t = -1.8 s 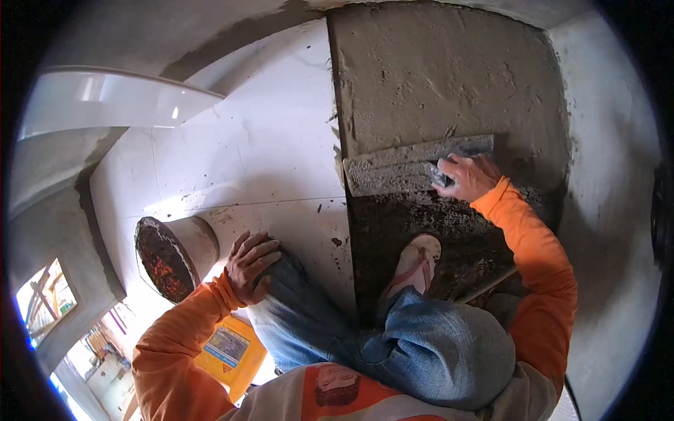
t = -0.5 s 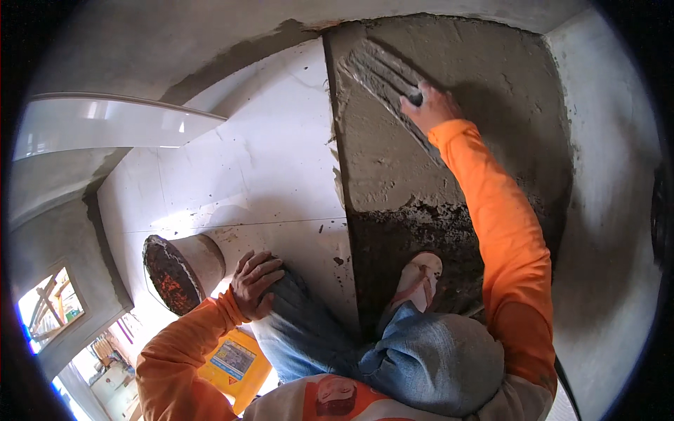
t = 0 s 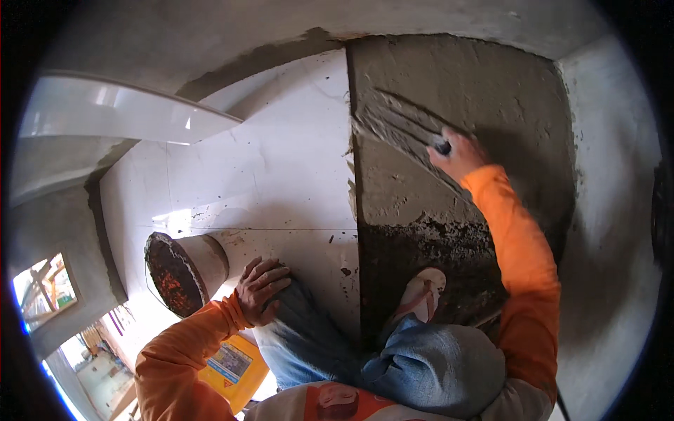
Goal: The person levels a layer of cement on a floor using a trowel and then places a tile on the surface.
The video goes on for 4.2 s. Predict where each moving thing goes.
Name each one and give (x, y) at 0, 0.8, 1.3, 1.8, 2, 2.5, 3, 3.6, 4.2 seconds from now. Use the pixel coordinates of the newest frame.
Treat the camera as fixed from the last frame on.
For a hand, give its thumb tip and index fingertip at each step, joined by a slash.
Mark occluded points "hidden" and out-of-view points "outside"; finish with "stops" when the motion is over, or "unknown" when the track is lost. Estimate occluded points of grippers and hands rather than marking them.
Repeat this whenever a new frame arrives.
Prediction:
rectangular steel trowel: (416, 137) (435, 204) (434, 157) (462, 134) (439, 160) (464, 130) (478, 124) (512, 121) (498, 138)
left hand: (276, 301)/(288, 280) (275, 303)/(287, 281) (284, 290)/(293, 272) (384, 212)/(382, 164) (378, 322)/(391, 279) (276, 343)/(262, 315) (257, 275)/(242, 255) (267, 257)/(264, 254) (272, 258)/(268, 253)
right hand: (433, 149)/(446, 138) (453, 215)/(460, 189) (443, 174)/(452, 154) (478, 158)/(496, 139) (449, 197)/(469, 170) (456, 151)/(475, 133) (467, 136)/(479, 134) (511, 114)/(510, 123) (497, 148)/(515, 142)

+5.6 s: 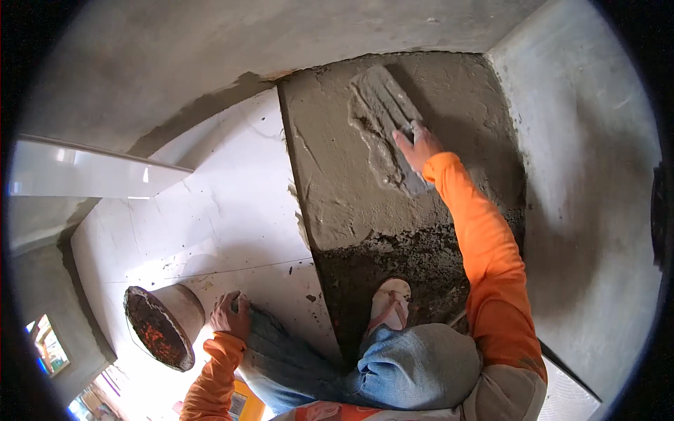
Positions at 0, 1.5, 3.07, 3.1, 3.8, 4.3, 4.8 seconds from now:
rectangular steel trowel: (396, 126) (423, 115) (417, 154) (419, 146) (434, 127) (405, 115) (389, 229)
left hand: (242, 300)/(236, 295) (245, 301)/(239, 297) (244, 299)/(237, 293) (244, 299)/(237, 292) (340, 132)/(337, 120) (342, 149)/(339, 144) (348, 351)/(346, 347)
right hand: (394, 134)/(416, 119) (429, 140)/(447, 126) (410, 167)/(419, 164) (419, 157)/(430, 152) (445, 146)/(461, 133) (412, 123)/(424, 109) (402, 236)/(411, 224)

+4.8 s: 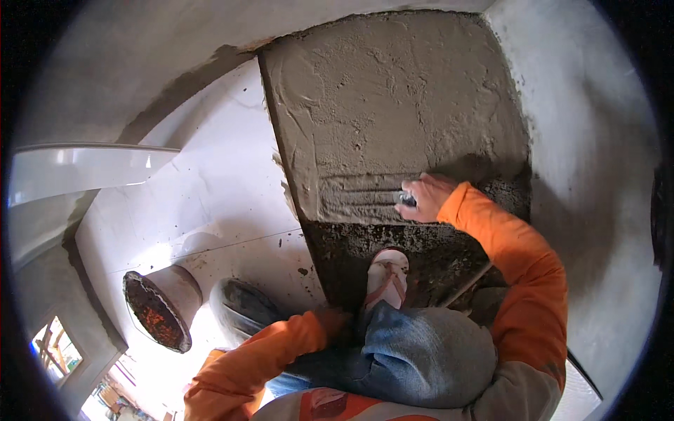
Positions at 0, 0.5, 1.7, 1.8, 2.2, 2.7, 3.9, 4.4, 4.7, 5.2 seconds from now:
rectangular steel trowel: (385, 197) (396, 161) (335, 79) (346, 107) (386, 196) (444, 131) (478, 95) (440, 55) (464, 125) (483, 178)
left hand: (346, 326)/(344, 322) (237, 325)/(234, 300) (233, 327)/(230, 298) (233, 326)/(231, 296) (236, 326)/(231, 296) (231, 291)/(216, 275) (217, 286)/(212, 273) stops
right hand: (399, 205)/(410, 193) (414, 173)/(416, 155) (348, 74)/(356, 53) (365, 105)/(372, 91) (402, 212)/(411, 193) (427, 161)/(439, 167) (465, 79)/(452, 93) (421, 36)/(417, 42) (448, 106)/(438, 104) (480, 161)/(466, 165)

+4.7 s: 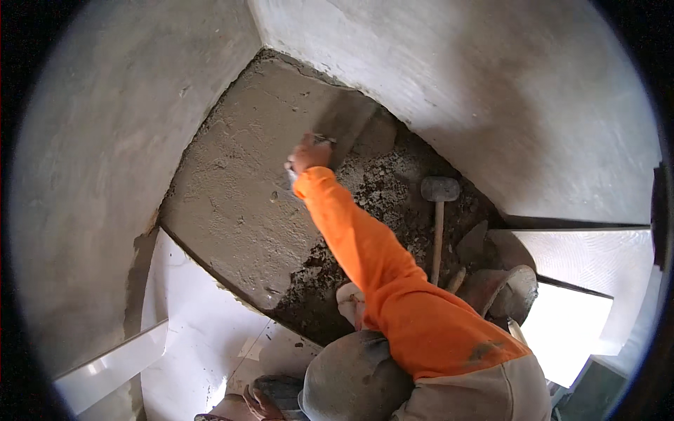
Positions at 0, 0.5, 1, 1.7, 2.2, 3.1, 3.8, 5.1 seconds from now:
rectangular steel trowel: (329, 139) (364, 170) (364, 174) (367, 158) (354, 209) (297, 215) (302, 154) (282, 203)
right hand: (303, 138)/(297, 143) (348, 162)/(344, 174) (366, 165)/(361, 177) (368, 162)/(386, 170) (364, 230)/(383, 220) (304, 233)/(318, 221) (291, 168)/(319, 170) (283, 219)/(304, 207)

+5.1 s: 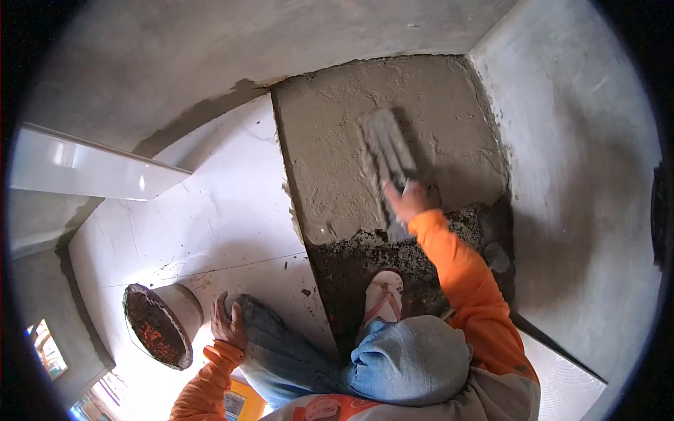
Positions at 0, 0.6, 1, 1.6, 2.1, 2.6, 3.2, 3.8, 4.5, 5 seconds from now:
rectangular steel trowel: (393, 171) (391, 149) (371, 160) (361, 164) (375, 176) (380, 179) (381, 150) (346, 167) (401, 134) (418, 148)
right hand: (386, 183)/(402, 188) (380, 153)/(398, 163) (375, 169)/(396, 163) (369, 176)/(386, 176) (389, 206)/(401, 192) (394, 199)/(403, 185) (388, 173)/(398, 168) (342, 193)/(359, 186) (387, 140)/(404, 150) (408, 150)/(423, 158)

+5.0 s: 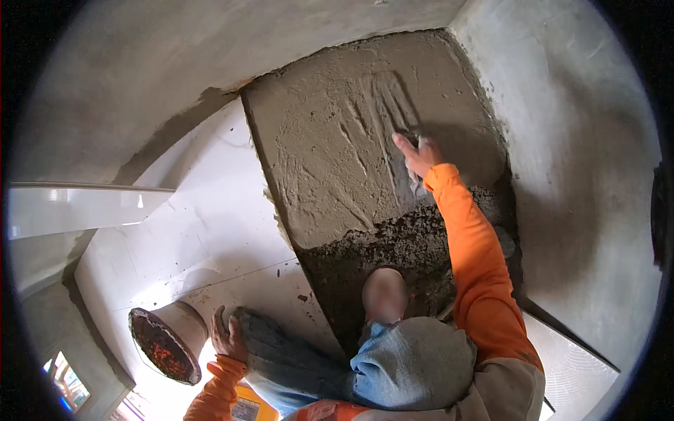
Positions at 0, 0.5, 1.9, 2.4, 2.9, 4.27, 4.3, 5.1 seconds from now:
rectangular steel trowel: (402, 135) (380, 138) (410, 84) (408, 86) (422, 72) (466, 183) (455, 177) (429, 192)
right hand: (390, 139)/(410, 145) (375, 141)/(394, 155) (392, 85)/(407, 100) (395, 79)/(411, 105) (413, 51)/(407, 75) (457, 174)/(447, 177) (457, 171)/(447, 175) (421, 196)/(424, 197)

